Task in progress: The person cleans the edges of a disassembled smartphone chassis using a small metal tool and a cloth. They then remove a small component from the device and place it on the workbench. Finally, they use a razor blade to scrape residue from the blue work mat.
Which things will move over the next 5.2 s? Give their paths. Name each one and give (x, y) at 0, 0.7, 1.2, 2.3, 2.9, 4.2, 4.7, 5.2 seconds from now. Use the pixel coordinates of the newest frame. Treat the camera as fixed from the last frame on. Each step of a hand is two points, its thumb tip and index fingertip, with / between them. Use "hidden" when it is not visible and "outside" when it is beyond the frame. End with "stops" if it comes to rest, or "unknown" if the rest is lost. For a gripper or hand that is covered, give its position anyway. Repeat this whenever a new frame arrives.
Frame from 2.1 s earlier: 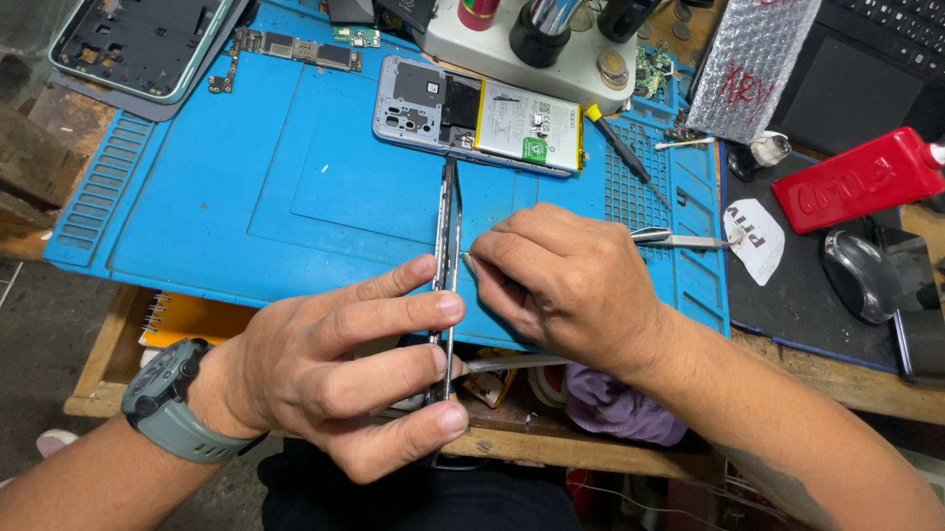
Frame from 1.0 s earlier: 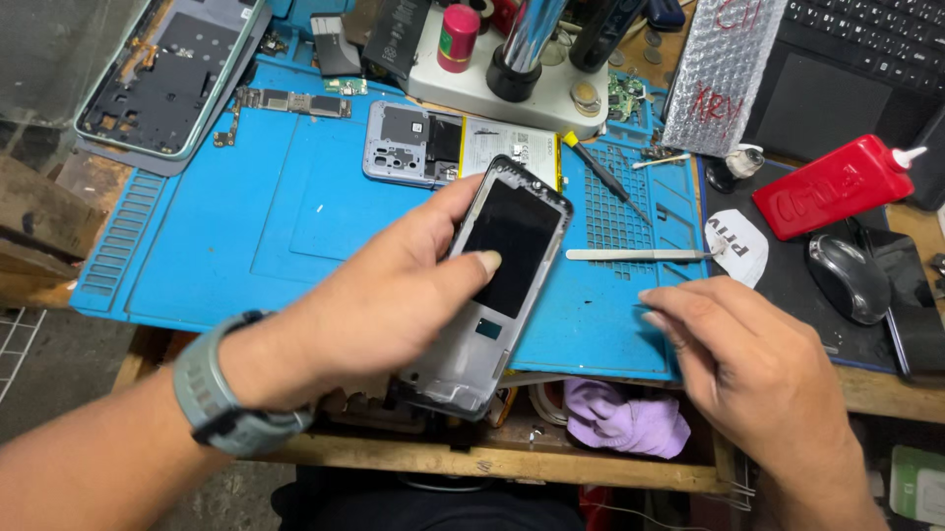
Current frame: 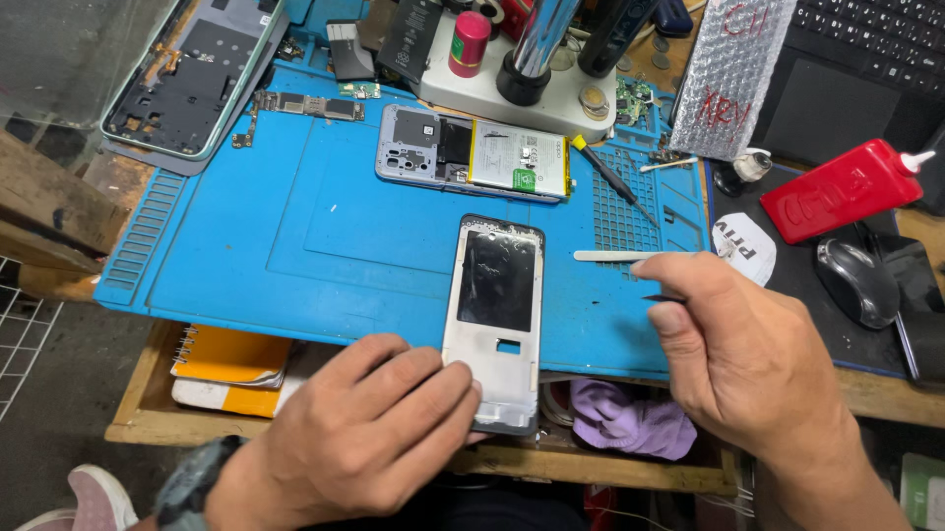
smartphone chassis: (495, 324) (509, 312) (507, 319) (506, 314) (502, 320) (487, 319) (496, 315) (499, 321)
slim metal scraping tool: (664, 298) (657, 321) (639, 211) (629, 219) (625, 225) (627, 282) (632, 333) (645, 231)
left hand: (451, 422)/(464, 385) (464, 401)/(450, 399) (501, 440)/(439, 284) (506, 435)/(450, 262) (503, 443)/(439, 241) (499, 441)/(449, 250) (503, 440)/(460, 263) (500, 443)/(455, 264)
right hand: (650, 305)/(648, 280) (515, 404)/(500, 380) (489, 213)/(492, 206) (476, 227)/(483, 216) (476, 259)/(474, 238) (478, 326)/(470, 301) (484, 394)/(472, 367) (512, 285)/(498, 263)

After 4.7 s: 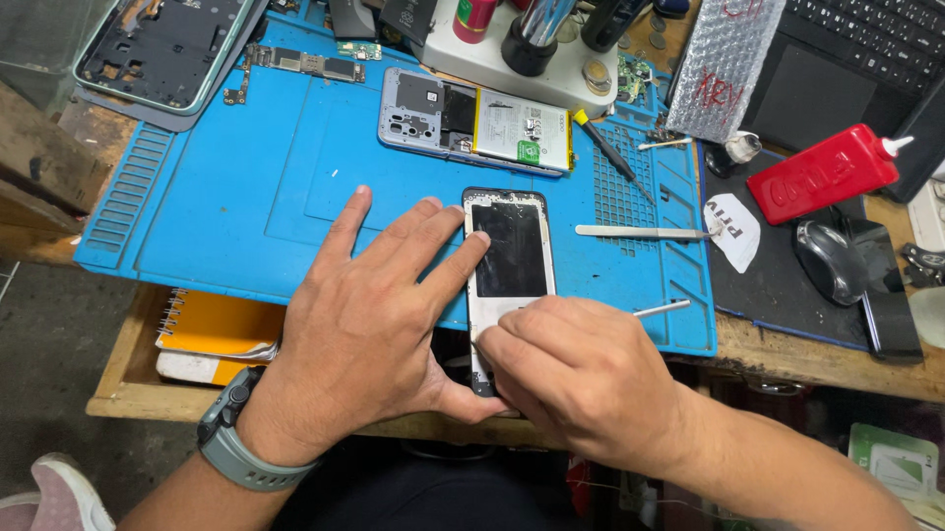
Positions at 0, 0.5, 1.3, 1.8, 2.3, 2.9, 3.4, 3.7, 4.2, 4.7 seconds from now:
slim metal scraping tool: (650, 310) (667, 207) (639, 202) (642, 245) (653, 323) (652, 196) (634, 200) (633, 198) (646, 297) (654, 344)
left hand: (513, 416)/(472, 236) (510, 419)/(467, 236) (513, 421)/(446, 233) (510, 421)/(445, 223) (504, 419)/(468, 241) (515, 421)/(448, 231) (510, 420)/(446, 227) (508, 419)/(443, 223) (510, 411)/(470, 251) (501, 424)/(471, 255)
right hand: (495, 369)/(487, 342) (525, 260)/(514, 237) (487, 207)/(487, 192) (487, 286)/(483, 264) (505, 409)/(488, 361) (494, 197)/(499, 185) (481, 202)/(484, 187) (480, 216)/(481, 199) (491, 337)/(485, 309) (505, 407)/(489, 370)

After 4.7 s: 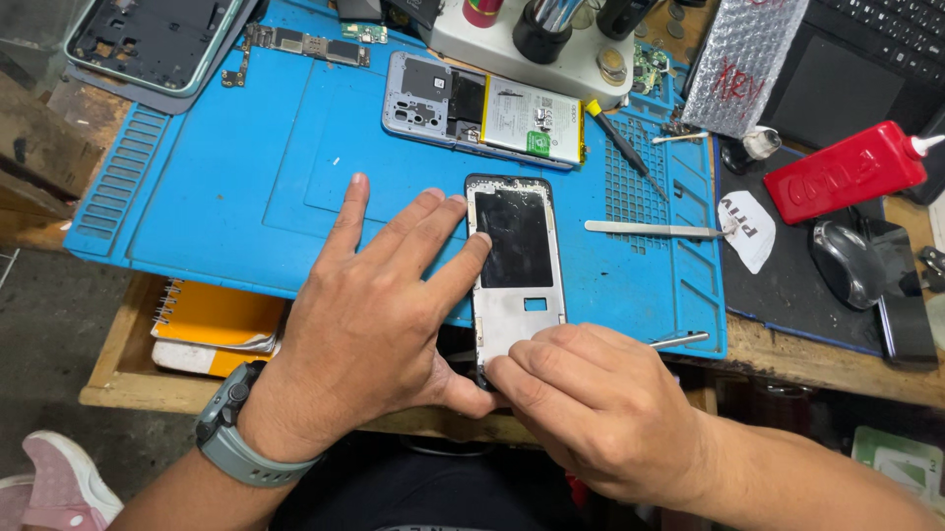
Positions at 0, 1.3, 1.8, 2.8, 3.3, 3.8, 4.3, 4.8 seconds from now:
smartphone chassis: (515, 280) (526, 308) (511, 292) (479, 313) (487, 315) (482, 318) (484, 324) (514, 330)
slim metal scraping tool: (667, 342) (675, 244) stops
purple cloth: hidden (778, 430) (683, 509) (503, 259) (452, 236) (465, 256) (552, 332) (889, 519)
left hand: (502, 418)/(475, 244) (523, 360)/(583, 264) (604, 523)/(573, 480) (487, 378)/(532, 352) (486, 380)/(531, 356) (489, 378)/(529, 354) (483, 382)/(532, 357) (500, 404)/(517, 331)
right hand: (507, 401)/(492, 363) (812, 471)/(819, 464) outside/(682, 498) (552, 323)/(513, 275) (511, 283)/(458, 233) (533, 300)/(477, 245) (649, 394)/(588, 329) (844, 509)/(824, 434)

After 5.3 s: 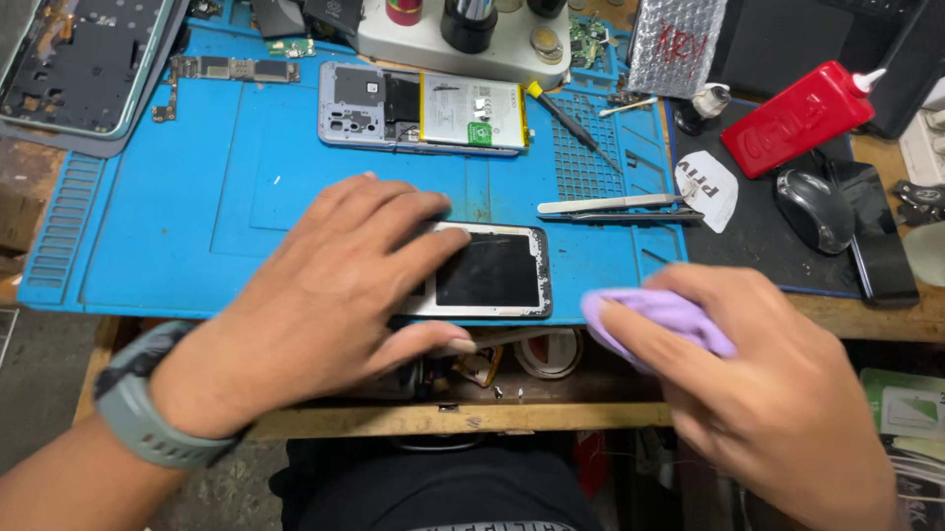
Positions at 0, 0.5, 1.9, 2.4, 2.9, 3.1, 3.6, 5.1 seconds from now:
smartphone chassis: (450, 271) (437, 261) (423, 252) (296, 82) (164, 179) (179, 197) (234, 213) (458, 259)
purple cloth: (657, 322) (608, 314) (728, 366) (628, 355) (635, 352) stops
left hand: (464, 346)/(456, 231) (413, 337)/(421, 225) (355, 321)/(303, 113) (178, 178)/(243, 165) (6, 216)/(95, 197) (16, 227)/(95, 203) (75, 229)/(143, 204) (429, 97)/(420, 89)
right hand: (680, 385)/(606, 305) (651, 378)/(573, 295) (652, 369)/(705, 341) (628, 366)/(656, 331) (564, 270)/(573, 255) (518, 393)/(542, 357) (511, 421)/(500, 331) (610, 79)/(623, 66)

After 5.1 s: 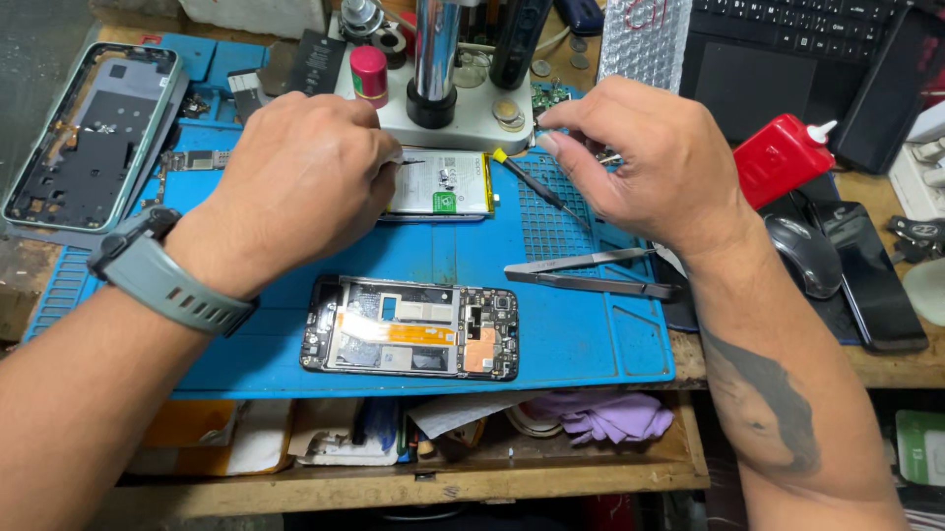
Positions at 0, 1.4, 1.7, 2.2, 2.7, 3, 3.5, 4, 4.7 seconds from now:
tiny thin black phone component: (412, 161) (412, 162) (417, 167) (420, 165) (422, 162) (421, 182) (419, 217) (412, 229) (468, 191)
left hand: (383, 175)/(376, 169) (390, 174)/(382, 161) (397, 170)/(386, 159) (425, 259)/(411, 244) (390, 167)/(392, 152) (406, 193)/(404, 184) (401, 237)/(410, 222) (395, 243)/(405, 222) (451, 192)/(462, 201)
right hand: (549, 143)/(558, 130) (509, 160)/(511, 136) (458, 175)/(465, 157) (456, 178)/(465, 164) (448, 161)/(455, 143) (464, 177)/(461, 148) (438, 237)/(442, 210) (434, 238)/(443, 221) (480, 196)/(486, 164)

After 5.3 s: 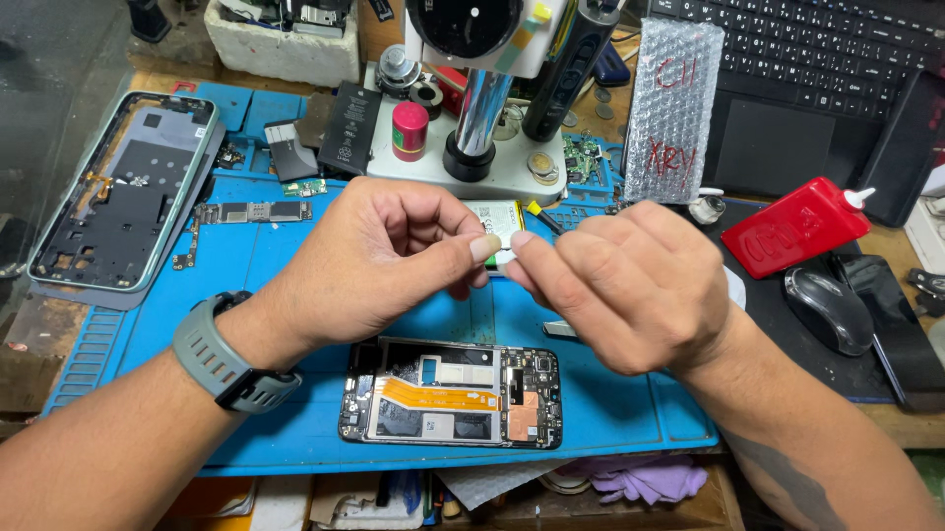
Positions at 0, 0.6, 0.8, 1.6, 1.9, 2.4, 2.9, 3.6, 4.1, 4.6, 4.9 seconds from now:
smartphone chassis: (450, 394) (450, 394) (450, 394) (450, 394) (450, 394) (450, 394) (450, 394) (450, 394) (440, 390) (359, 232) (358, 248)
tiny thin black phone component: (502, 248) (518, 190) (517, 182) (527, 226) (528, 224) (528, 222) (522, 227) (530, 230) (525, 306) (521, 376) (512, 365)
left hand: (481, 248)/(483, 261) (484, 196)/(497, 203) (485, 185)/(499, 196) (502, 229)/(510, 239) (500, 227)/(512, 238) (501, 226)/(515, 232) (495, 218)/(514, 233) (513, 217)/(522, 218) (426, 450)/(434, 346) (361, 278)/(317, 194) (369, 303)/(331, 222)
right hand: (522, 264)/(530, 233) (587, 188)/(550, 174) (578, 182)/(548, 172) (558, 235)/(536, 229) (555, 230)/(537, 230) (556, 233)/(541, 228) (556, 229)/(537, 224) (570, 215)/(549, 220) (619, 324)/(616, 311) (531, 366)/(531, 357) (525, 364)/(515, 352)

